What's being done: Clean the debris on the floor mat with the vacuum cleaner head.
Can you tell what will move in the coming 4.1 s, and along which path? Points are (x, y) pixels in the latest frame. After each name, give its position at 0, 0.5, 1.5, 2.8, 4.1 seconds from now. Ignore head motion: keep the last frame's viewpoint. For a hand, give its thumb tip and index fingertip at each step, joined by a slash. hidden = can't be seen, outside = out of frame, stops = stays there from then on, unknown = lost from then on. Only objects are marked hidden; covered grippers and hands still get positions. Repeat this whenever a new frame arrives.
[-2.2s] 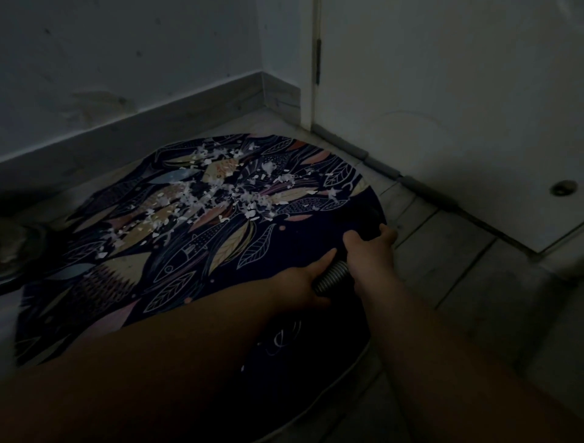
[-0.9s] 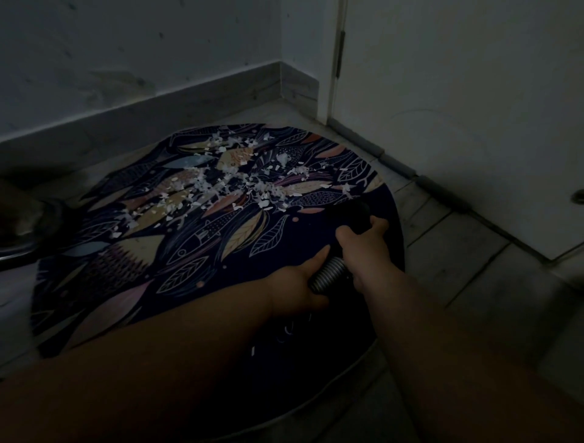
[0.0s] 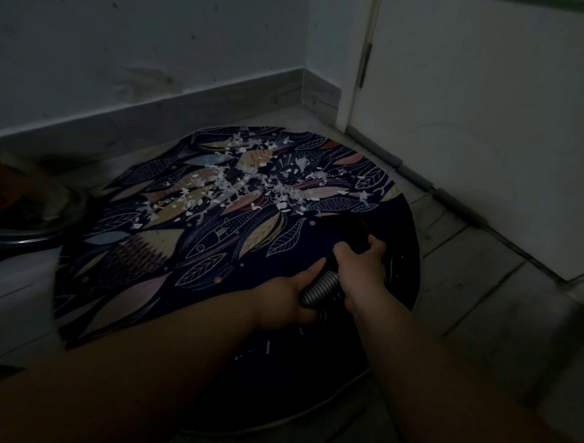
black vacuum cleaner head on ribbed hose: (353, 237) (330, 224) (297, 214) (410, 194) (406, 173)
left hand: (318, 313)/(323, 252) (303, 299)/(301, 242) (261, 287)/(268, 231) (372, 251)/(378, 206) (380, 223)/(378, 185)
right hand: (340, 245)/(369, 235) (317, 229)/(343, 220) (281, 220)/(317, 211) (395, 199)/(424, 198) (390, 178)/(414, 173)

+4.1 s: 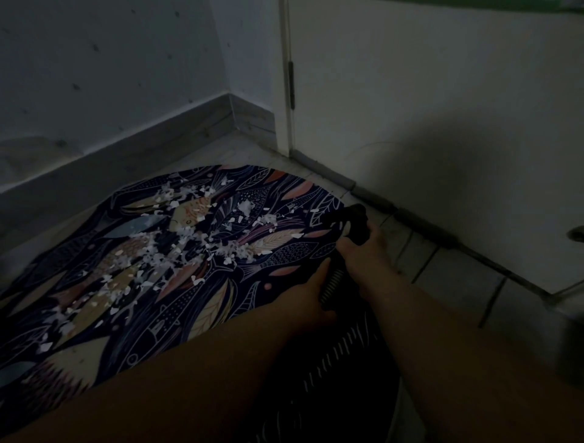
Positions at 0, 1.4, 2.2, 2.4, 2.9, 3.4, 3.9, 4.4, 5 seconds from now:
black vacuum cleaner head on ribbed hose: (357, 231) (351, 238) (343, 261) (347, 267) (326, 269) (359, 251) (321, 242) (291, 253) (271, 282)
left hand: (338, 311)/(327, 253) (335, 326)/(323, 263) (323, 358)/(312, 287) (328, 368)/(316, 293) (306, 370)/(297, 295) (337, 343)/(327, 277) (310, 329)/(296, 268) (281, 348)/(270, 279) (257, 396)/(244, 315)
right hand: (340, 239)/(367, 221) (331, 246)/(361, 225) (327, 267)/(360, 246) (331, 273)/(365, 251) (309, 275)/(343, 251) (345, 259)/(377, 239) (304, 251)/(335, 227) (275, 261)/(307, 237) (246, 295)/(288, 258)

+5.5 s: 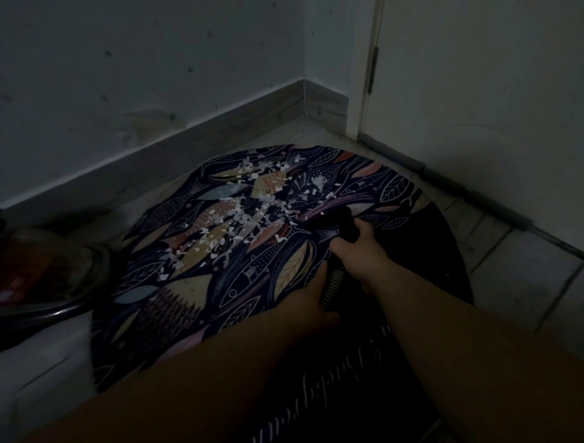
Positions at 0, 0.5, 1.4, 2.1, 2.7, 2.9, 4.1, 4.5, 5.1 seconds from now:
black vacuum cleaner head on ribbed hose: (347, 230) (354, 229) (352, 217) (330, 234) (306, 239) (321, 234) (387, 202) (370, 195) (374, 191)
left hand: (343, 311)/(325, 255) (351, 309)/(334, 251) (350, 291)/(331, 240) (331, 315)/(309, 258) (303, 323)/(285, 264) (319, 314)/(300, 256) (376, 260)/(365, 217) (363, 254)/(349, 213) (375, 250)/(360, 207)
right hand: (331, 240)/(354, 219) (338, 238)/(361, 219) (337, 227)/(357, 209) (314, 243)/(338, 221) (292, 250)/(316, 228) (305, 242)/(330, 222) (366, 212)/(389, 195) (355, 205)/(374, 186) (359, 199)/(378, 181)

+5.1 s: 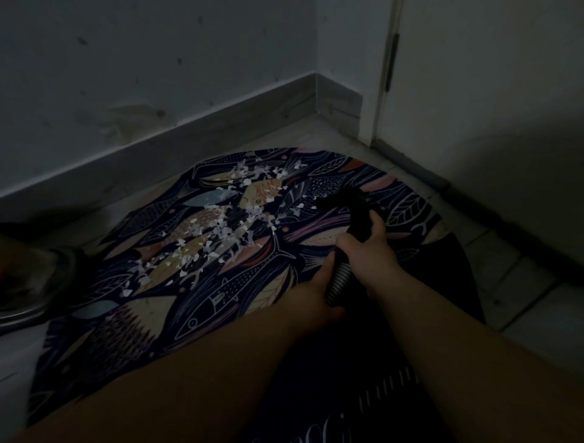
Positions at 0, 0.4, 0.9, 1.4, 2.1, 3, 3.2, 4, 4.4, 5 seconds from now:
black vacuum cleaner head on ribbed hose: (360, 224) (394, 231) (395, 227) (349, 215) (400, 215) (389, 209) (364, 210) (332, 217) (335, 219) (320, 224)
left hand: (349, 307)/(337, 244) (379, 319)/(366, 253) (375, 309)/(364, 248) (337, 293)/(320, 236) (377, 290)/(367, 234) (376, 289)/(359, 227) (359, 291)/(337, 231) (331, 299)/(310, 239) (325, 306)/(309, 239) (312, 313)/(294, 248)
right hand: (339, 233)/(371, 208) (373, 242)/(405, 216) (374, 236)/(410, 213) (328, 224)/(359, 200) (379, 224)/(419, 204) (370, 218)/(399, 196) (345, 222)/(372, 197) (314, 228)/(342, 202) (317, 231)/(343, 205) (303, 237)/(331, 211)

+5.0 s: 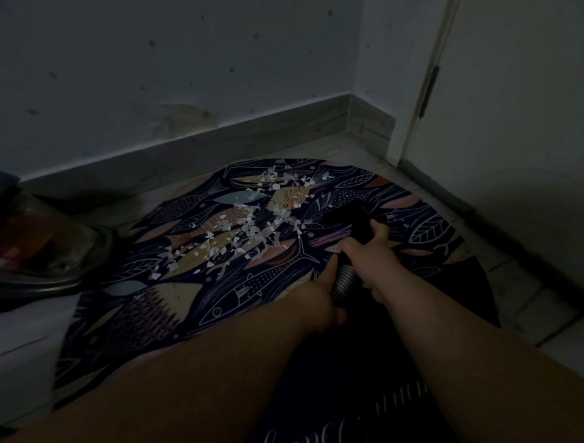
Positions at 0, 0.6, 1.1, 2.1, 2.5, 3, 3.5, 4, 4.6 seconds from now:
black vacuum cleaner head on ribbed hose: (360, 229) (338, 233) (342, 238) (303, 258) (279, 269) (262, 269) (297, 249) (317, 235) (313, 226)
left hand: (347, 310)/(333, 249) (331, 319)/(315, 255) (339, 329)/(320, 261) (299, 359)/(280, 281) (275, 380)/(253, 295) (259, 381)/(240, 294) (289, 341)/(275, 270) (303, 320)/(293, 255) (310, 307)/(291, 248)
right hand: (342, 239)/(369, 219) (321, 244)/(348, 222) (324, 250)/(351, 225) (289, 273)/(318, 243) (261, 288)/(291, 254) (248, 285)/(276, 252) (285, 259)/(313, 236) (302, 243)/(330, 222) (296, 237)/(322, 214)

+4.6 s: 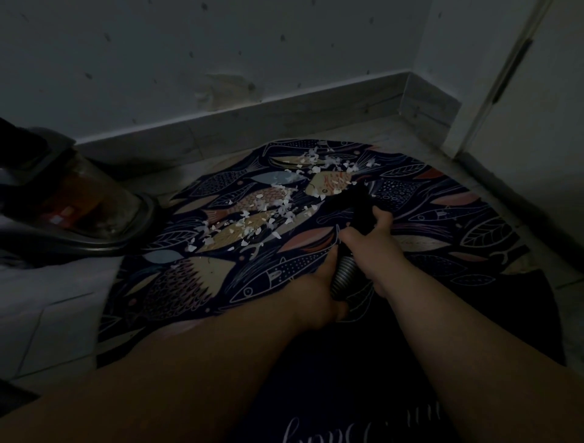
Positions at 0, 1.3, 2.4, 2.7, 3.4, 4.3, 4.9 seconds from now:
black vacuum cleaner head on ribbed hose: (361, 217) (339, 221) (327, 228) (315, 232) (302, 250) (254, 282) (239, 284)
left hand: (351, 304)/(335, 238) (330, 313)/(315, 243) (321, 325)/(305, 253) (310, 329)/(293, 257) (289, 356)/(272, 275) (215, 407)/(214, 311) (196, 412)/(202, 312)
right hand: (341, 227)/(371, 205) (322, 232)/(351, 209) (310, 242)/(339, 215) (296, 247)/(328, 219) (285, 262)/(314, 235) (230, 295)/(274, 257) (217, 297)/(262, 256)

